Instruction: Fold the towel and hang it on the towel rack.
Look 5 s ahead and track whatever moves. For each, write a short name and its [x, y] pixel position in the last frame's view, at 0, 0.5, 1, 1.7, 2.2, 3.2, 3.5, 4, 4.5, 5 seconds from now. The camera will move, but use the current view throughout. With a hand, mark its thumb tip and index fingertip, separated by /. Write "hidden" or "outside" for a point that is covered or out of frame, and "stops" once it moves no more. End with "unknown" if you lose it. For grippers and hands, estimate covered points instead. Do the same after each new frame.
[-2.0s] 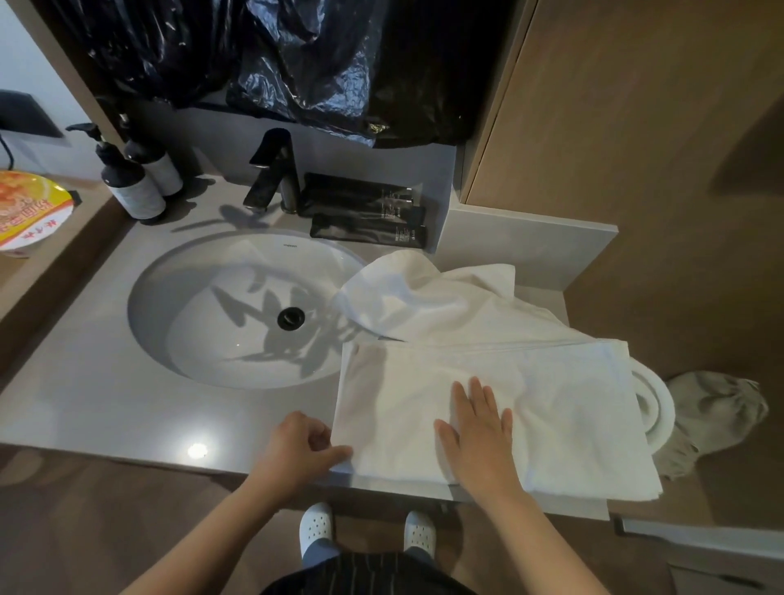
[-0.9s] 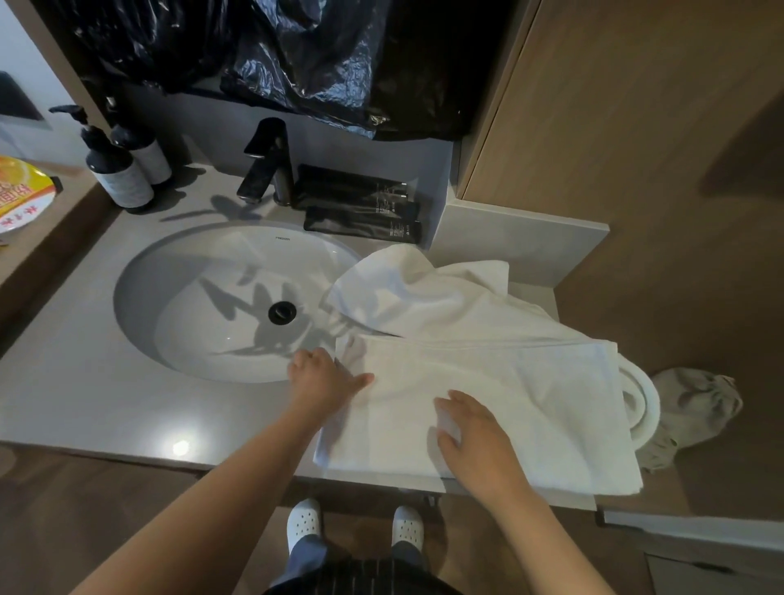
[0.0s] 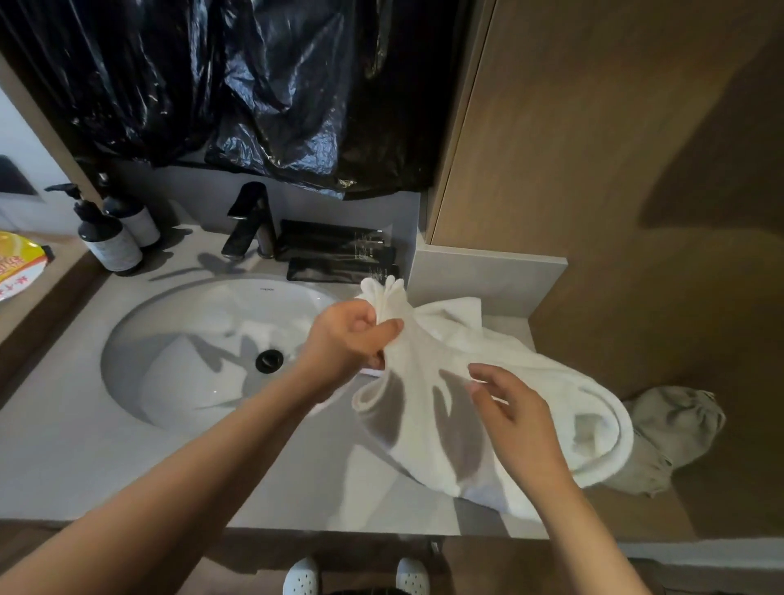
folded white towel: [441, 411] [431, 273] [441, 246] [449, 290] [492, 294] [447, 237] [490, 228] [769, 252] outside hidden
left hand: [396, 323]/[377, 340] [447, 116]/[414, 153] [467, 40]/[437, 98] [505, 161]/[547, 58] [552, 173]/[526, 136] outside outside unknown
right hand: [472, 383]/[466, 364] [566, 188]/[549, 155] [521, 127]/[588, 60] [556, 89]/[547, 67] [653, 32]/[640, 14] outside outside unknown

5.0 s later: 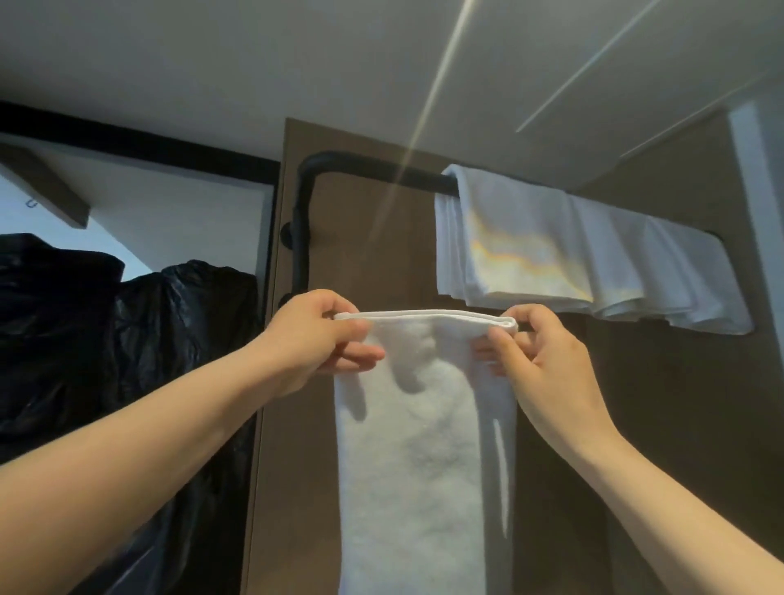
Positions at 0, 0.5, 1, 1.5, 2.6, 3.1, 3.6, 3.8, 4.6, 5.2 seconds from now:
folded white towel: [425, 472] [387, 367] [388, 304] [384, 283] [380, 288] [367, 284] [385, 257] [383, 258] [377, 255] [384, 248]
left hand: [368, 322]/[364, 321] [359, 207]/[357, 179] [331, 100]/[322, 117] [335, 101]/[324, 116] [335, 163]/[333, 180] [326, 160]/[318, 187] [325, 123]/[318, 135] [318, 126]/[314, 152] [326, 171]/[321, 195] [338, 182]/[323, 193]
right hand: [490, 327]/[494, 323] [452, 232]/[464, 196] [437, 147]/[453, 123] [436, 104]/[447, 116] [444, 167]/[450, 153] [446, 207]/[437, 224] [449, 146]/[443, 148] [447, 147]/[444, 164] [440, 156]/[441, 163] [445, 186]/[465, 212]

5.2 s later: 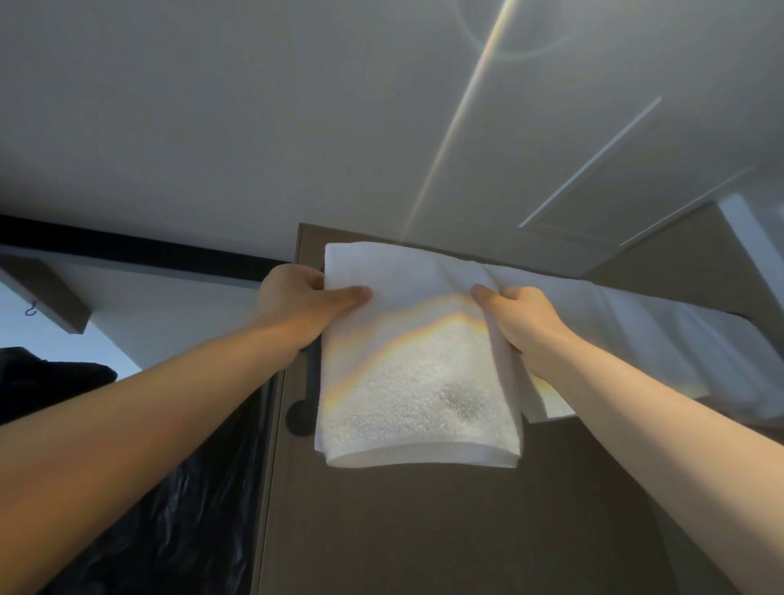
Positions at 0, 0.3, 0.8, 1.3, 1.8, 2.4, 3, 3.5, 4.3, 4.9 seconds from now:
folded white towel: [416, 353] [406, 310] [409, 319] [408, 320] [409, 321] [410, 323] [406, 326] stops
left hand: [367, 286]/[349, 298] [365, 237]/[338, 251] [368, 241]/[336, 272] [376, 296]/[365, 318] [372, 296]/[372, 319] [367, 338]/[364, 341] [357, 369]/[360, 338] [344, 381]/[354, 351] [404, 312]/[329, 313] [379, 363]/[342, 316]
right hand: [476, 285]/[504, 311] [469, 241]/[489, 268] [461, 248]/[466, 262] [466, 292]/[497, 275] [460, 345]/[464, 363] [462, 353]/[462, 364] [449, 370]/[446, 381] [447, 374]/[442, 374] [458, 392]/[462, 389] [445, 369]/[448, 368]

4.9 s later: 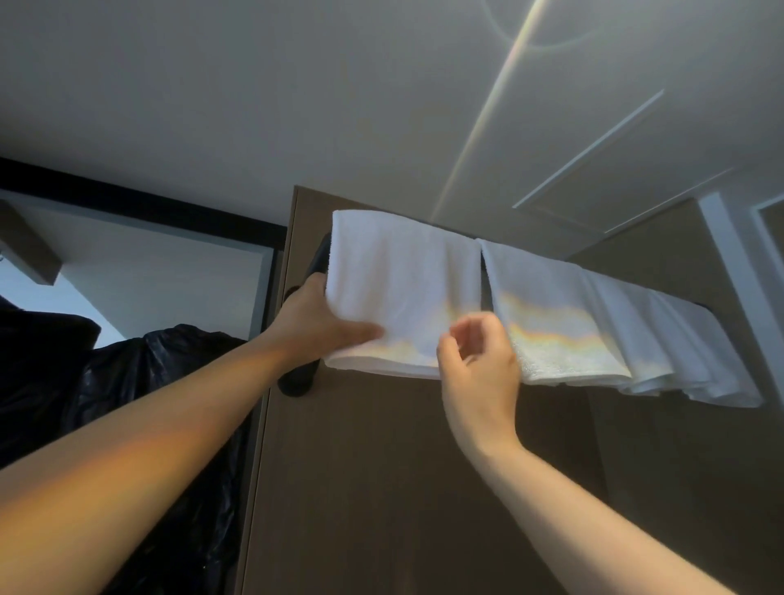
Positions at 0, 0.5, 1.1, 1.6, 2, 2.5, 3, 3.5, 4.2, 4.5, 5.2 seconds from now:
folded white towel: [404, 294] [400, 297] [407, 292] [420, 320] [420, 320] hidden hidden hidden hidden hidden hidden
left hand: [382, 328]/[344, 282] [383, 329]/[348, 281] [387, 334]/[357, 296] [346, 486]/[347, 467] outside outside unknown
right hand: [447, 336]/[451, 335] [391, 235]/[410, 224] [405, 306]/[432, 260] [432, 491]/[419, 468] outside outside outside outside outside outside outside

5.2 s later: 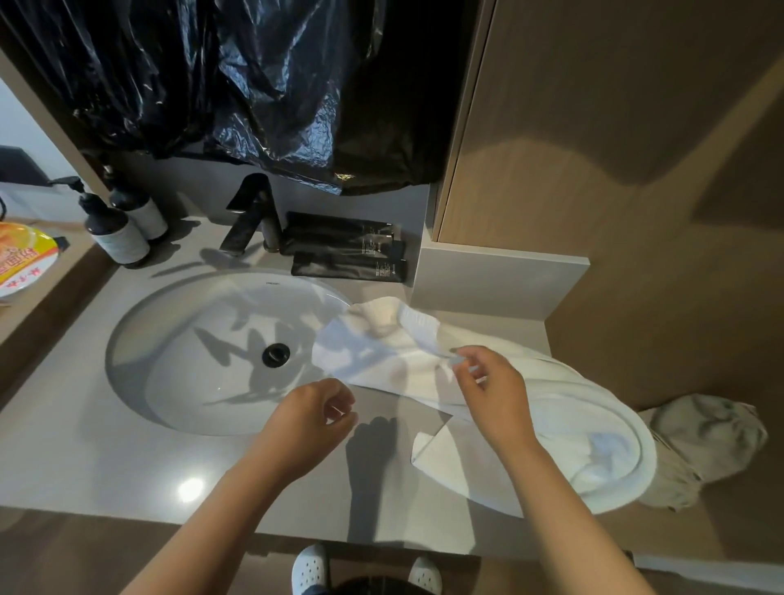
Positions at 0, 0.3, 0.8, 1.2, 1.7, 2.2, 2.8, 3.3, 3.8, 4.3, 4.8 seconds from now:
large white towel: [490, 399] [499, 401] [532, 427] [546, 449] [505, 458] [483, 394] [452, 365] [443, 395] [433, 379] [458, 416] [470, 438]
left hand: [354, 410]/[352, 405] [357, 403]/[356, 400] [400, 390]/[404, 346] [395, 374]/[390, 389] [376, 377]/[386, 393] [364, 285]/[361, 305] [337, 263]/[345, 280] [332, 289]/[335, 301] [287, 280]/[292, 294] [380, 322]/[390, 331] [419, 356]/[429, 354]
right hand: [459, 362]/[457, 348] [446, 348]/[440, 346] [429, 383]/[417, 385] [455, 388]/[449, 396] [506, 396]/[497, 394] [564, 264]/[563, 295] [517, 294]/[525, 326] [528, 352]/[537, 378] [553, 328]/[549, 347] [483, 307]/[468, 328] [455, 322]/[443, 329]

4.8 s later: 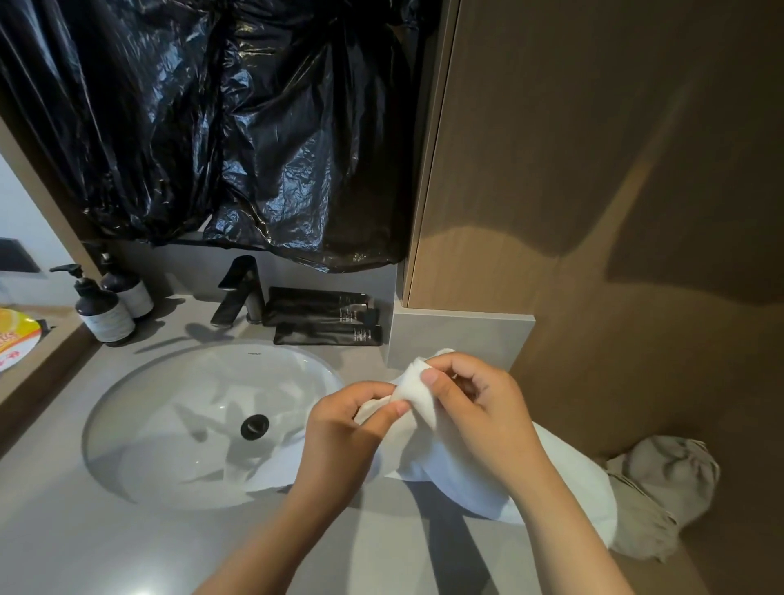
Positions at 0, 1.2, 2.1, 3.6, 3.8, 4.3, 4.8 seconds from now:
large white towel: [441, 451] [445, 415] [408, 460] [436, 437] [432, 472] [446, 452] [450, 454]
left hand: [398, 402]/[406, 399] [365, 356]/[369, 355] [399, 411]/[400, 380] [410, 341]/[416, 339] [417, 378]/[421, 381] [436, 390]/[431, 382] [472, 414]/[471, 411]
right hand: [425, 369]/[416, 376] [508, 340]/[515, 355] [413, 376]/[410, 400] [513, 360]/[535, 405] [495, 399]/[520, 443] [519, 374]/[508, 405] [493, 357]/[480, 370]

